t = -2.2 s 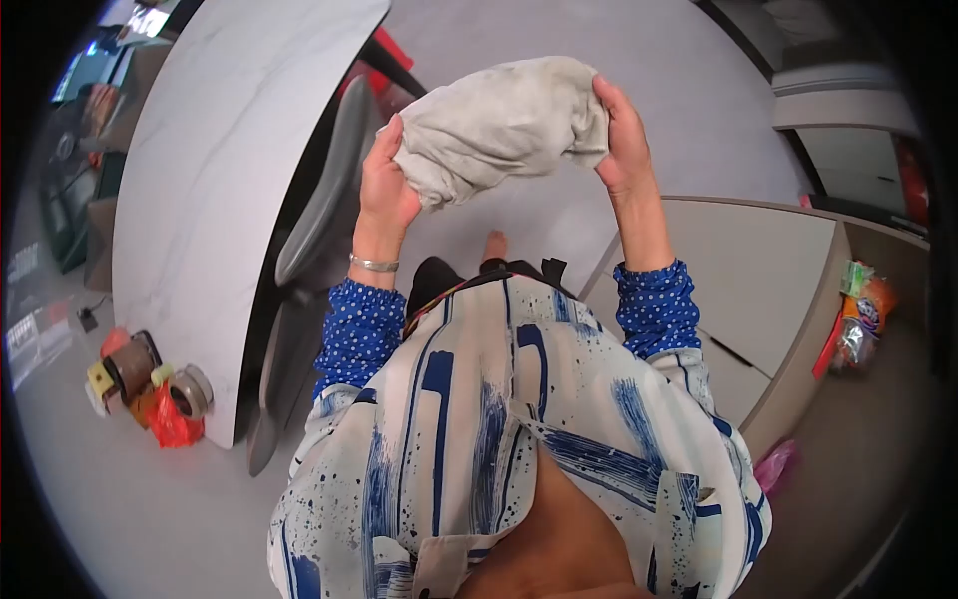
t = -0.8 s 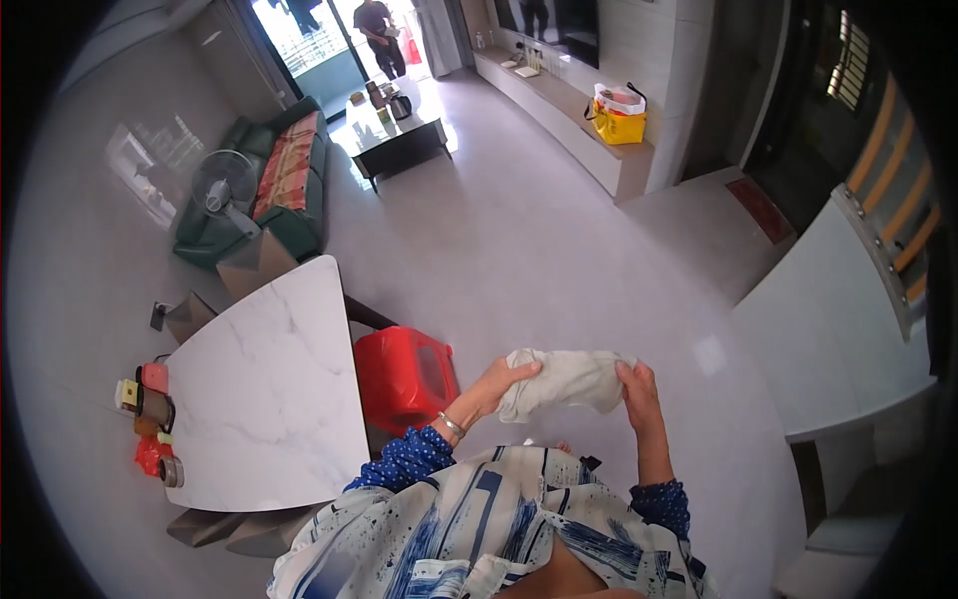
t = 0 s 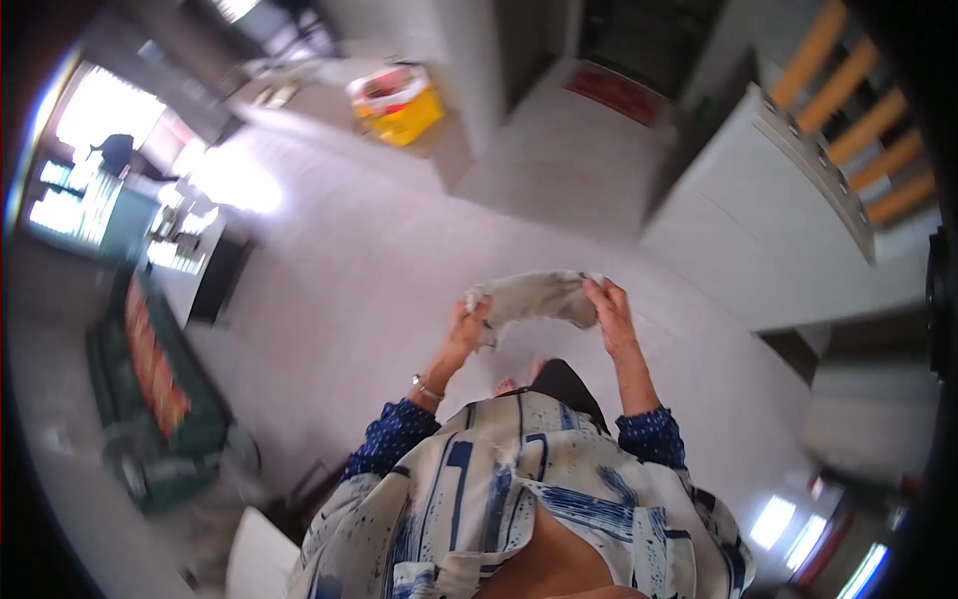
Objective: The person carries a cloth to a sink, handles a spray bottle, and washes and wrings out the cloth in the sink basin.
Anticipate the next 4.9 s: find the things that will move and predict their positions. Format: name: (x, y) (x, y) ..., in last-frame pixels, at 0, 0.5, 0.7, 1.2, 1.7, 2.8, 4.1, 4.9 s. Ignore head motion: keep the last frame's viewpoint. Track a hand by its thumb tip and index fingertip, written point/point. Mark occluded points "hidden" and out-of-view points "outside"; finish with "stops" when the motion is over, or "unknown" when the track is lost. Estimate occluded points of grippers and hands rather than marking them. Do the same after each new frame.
off-white cloth: (536, 297) (546, 106) (557, 53) (618, 4) outside (714, 40) (697, 19) (700, 25)
left hand: (488, 299)/(491, 307) (507, 116)/(509, 109) (524, 61)/(531, 45) outside outside (695, 12)/(691, 14) (702, 5)/(703, 10) (688, 5)/(688, 12)
right hand: (589, 283)/(584, 290) (592, 71)/(593, 80) (596, 29)/(600, 38) outside/(654, 5) outside (752, 59)/(759, 71) (709, 26)/(712, 32) (721, 40)/(718, 48)

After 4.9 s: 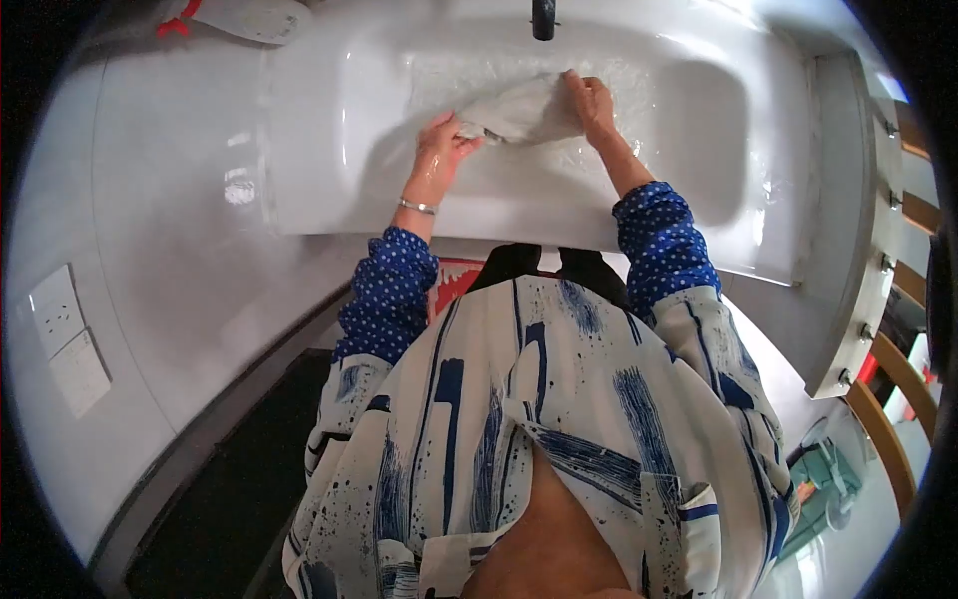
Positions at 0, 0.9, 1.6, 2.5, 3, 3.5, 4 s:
white spray bottle with red trigger: (237, 16) (237, 16) (271, 21) (755, 151) (708, 304) (635, 278) (638, 252)
left hand: (462, 116)/(469, 111) (513, 183)/(508, 174) (537, 187)/(524, 169) (716, 179)/(690, 109) (727, 293)/(721, 236) (708, 280)/(688, 229) (706, 269)/(689, 225)
right hand: (571, 74)/(575, 85) (345, 26)/outside (313, 30)/outside (725, 163)/(750, 55) (729, 259)/(699, 96) (619, 185)/(601, 146) (617, 154)/(594, 141)

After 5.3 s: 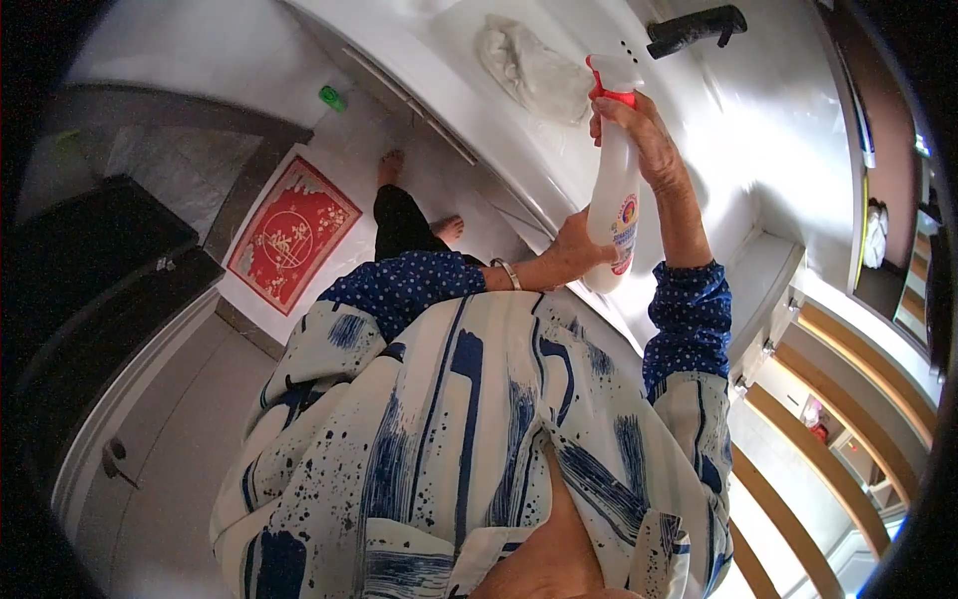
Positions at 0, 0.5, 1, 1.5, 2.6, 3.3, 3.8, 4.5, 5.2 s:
off-white cloth: (534, 70) (534, 70) (534, 70) (534, 70) (534, 70) (515, 99) (538, 105) (550, 121) (547, 107)
white spray bottle with red trigger: (615, 180) (615, 176) (631, 179) (684, 124) outside stops
left hand: (623, 256)/(618, 221) (619, 244)/(615, 214) (622, 253)/(618, 226) (638, 214)/(621, 168) outside (515, 94)/(518, 85) (540, 86)/(542, 93) (565, 97)/(565, 95) (559, 92)/(561, 98)
right hand: (608, 116)/(596, 108) (608, 93)/(601, 102) (618, 101)/(608, 107) (677, 68)/(665, 59) (647, 168)/(646, 172) (535, 84)/(537, 95) (570, 88)/(562, 98) (592, 101)/(586, 109) (575, 92)/(566, 102)

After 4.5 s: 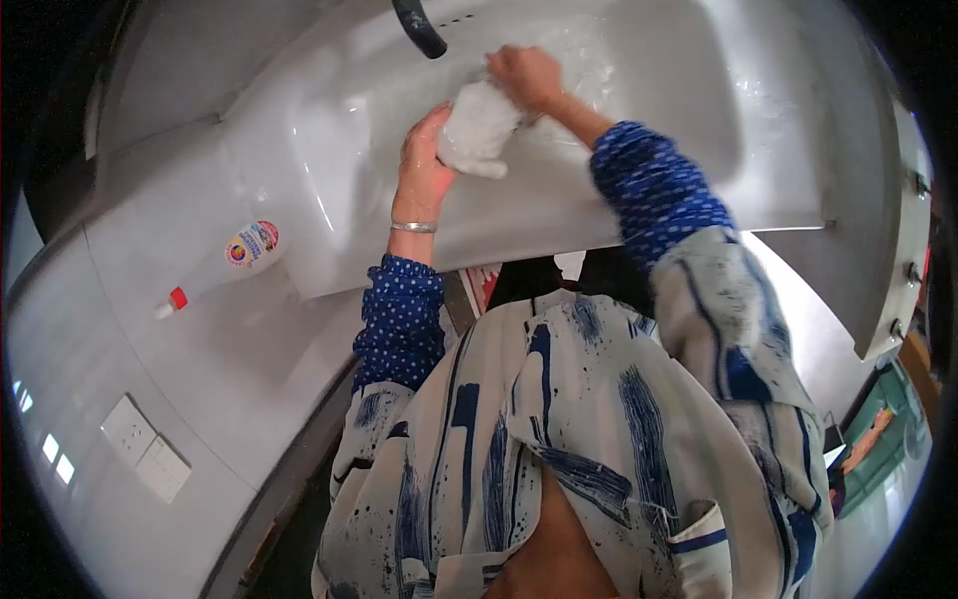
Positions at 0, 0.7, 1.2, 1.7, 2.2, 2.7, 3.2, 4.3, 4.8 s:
off-white cloth: (479, 126) (464, 119) (499, 89) (474, 120) (468, 149) (464, 133) (459, 117) (477, 109) (512, 151)
left hand: (447, 116)/(454, 104) (450, 106)/(466, 97) (470, 130)/(465, 118) (448, 104)/(464, 94) (450, 124)/(466, 112) (451, 121)/(469, 107) (447, 106)/(475, 101) (458, 121)/(461, 120) (457, 118)/(472, 112)
right hand: (488, 63)/(501, 66) (461, 86)/(473, 94) (543, 45)/(554, 48) (464, 82)/(475, 85) (439, 111)/(453, 111) (443, 114)/(453, 112) (440, 142)/(450, 132) (501, 82)/(516, 69) (447, 117)/(455, 113)

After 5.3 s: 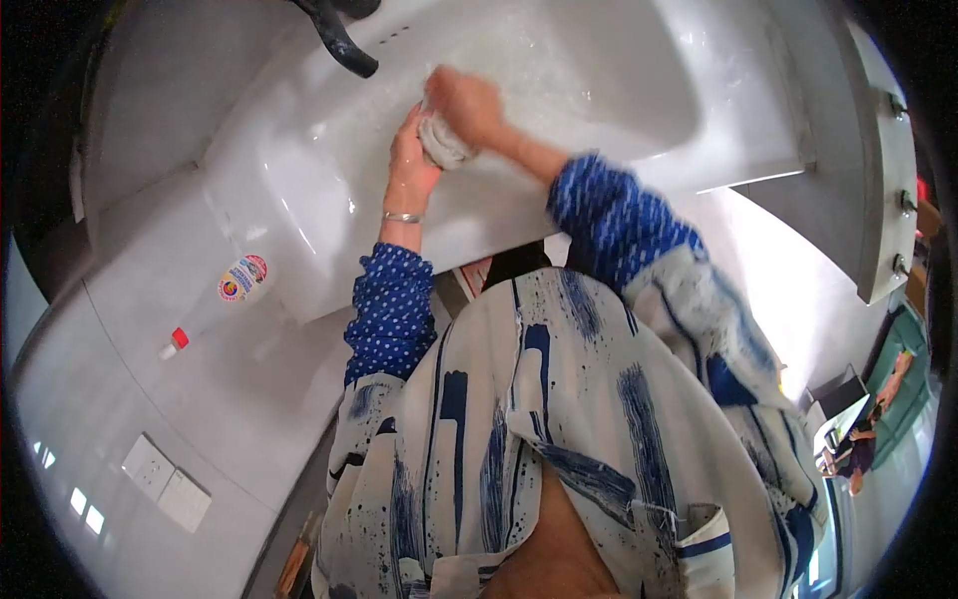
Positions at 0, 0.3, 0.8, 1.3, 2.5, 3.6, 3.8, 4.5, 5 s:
off-white cloth: (443, 141) (455, 126) (442, 156) (445, 155) (453, 127) (434, 132) (463, 109) (453, 129) (430, 146)
left hand: (421, 113)/(435, 100) (433, 115)/(431, 92) (414, 96)/(438, 94) (419, 124)/(430, 115) (402, 126)/(416, 113) (406, 95)/(408, 100) (405, 104)/(425, 98) (400, 133)/(422, 124) (405, 144)/(390, 131)
right hand: (436, 99)/(448, 96) (445, 50)/(435, 63) (425, 109)/(436, 107) (405, 99)/(418, 100) (391, 148)/(387, 138) (436, 99)/(444, 99) (403, 106)/(411, 104) (391, 161)/(398, 158) (447, 95)/(448, 91)

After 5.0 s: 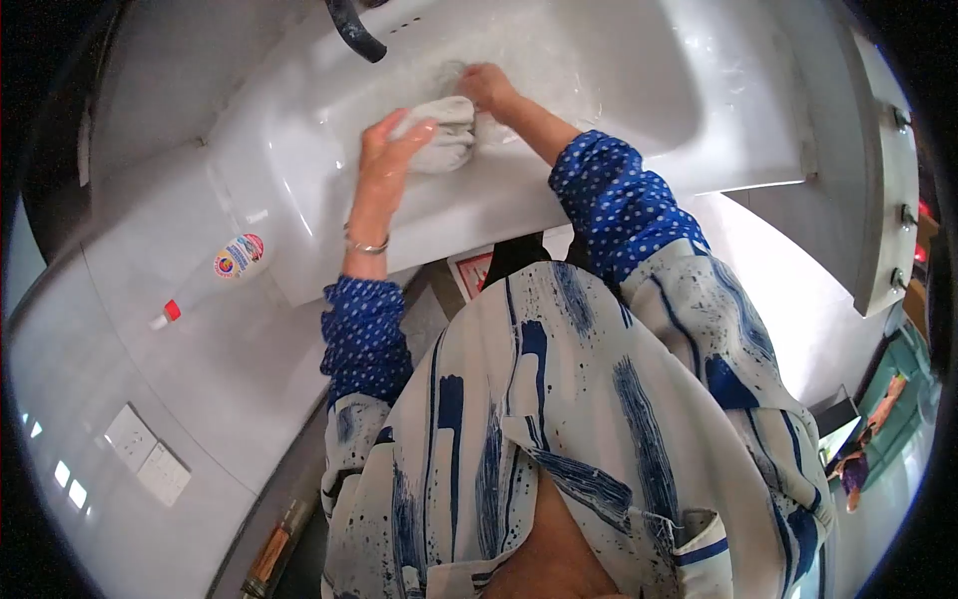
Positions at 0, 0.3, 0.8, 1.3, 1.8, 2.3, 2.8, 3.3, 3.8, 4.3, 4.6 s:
off-white cloth: (442, 133) (380, 82) (466, 120) (473, 95) (450, 113) (482, 108) (419, 126) (421, 102) (428, 142) (445, 136) (418, 139)
left hand: (418, 126)/(404, 114) (281, 115)/(276, 95) (377, 172)/(355, 164) (437, 132)/(421, 120) (428, 105)/(448, 93) (436, 113)/(442, 95) (426, 134)/(433, 125) (407, 122)/(433, 111) (414, 124)/(433, 117) (410, 164)/(408, 158) (351, 159)/(353, 160)
right hand: (462, 86)/(463, 82) (546, 15)/(546, 18) (562, 68)/(569, 53) (505, 59)/(517, 52) (437, 78)/(448, 84) (410, 107)/(422, 108) (416, 116)/(432, 115) (402, 145)/(411, 141) (425, 110)/(432, 111) (468, 91)/(481, 74) (417, 94)/(423, 88)

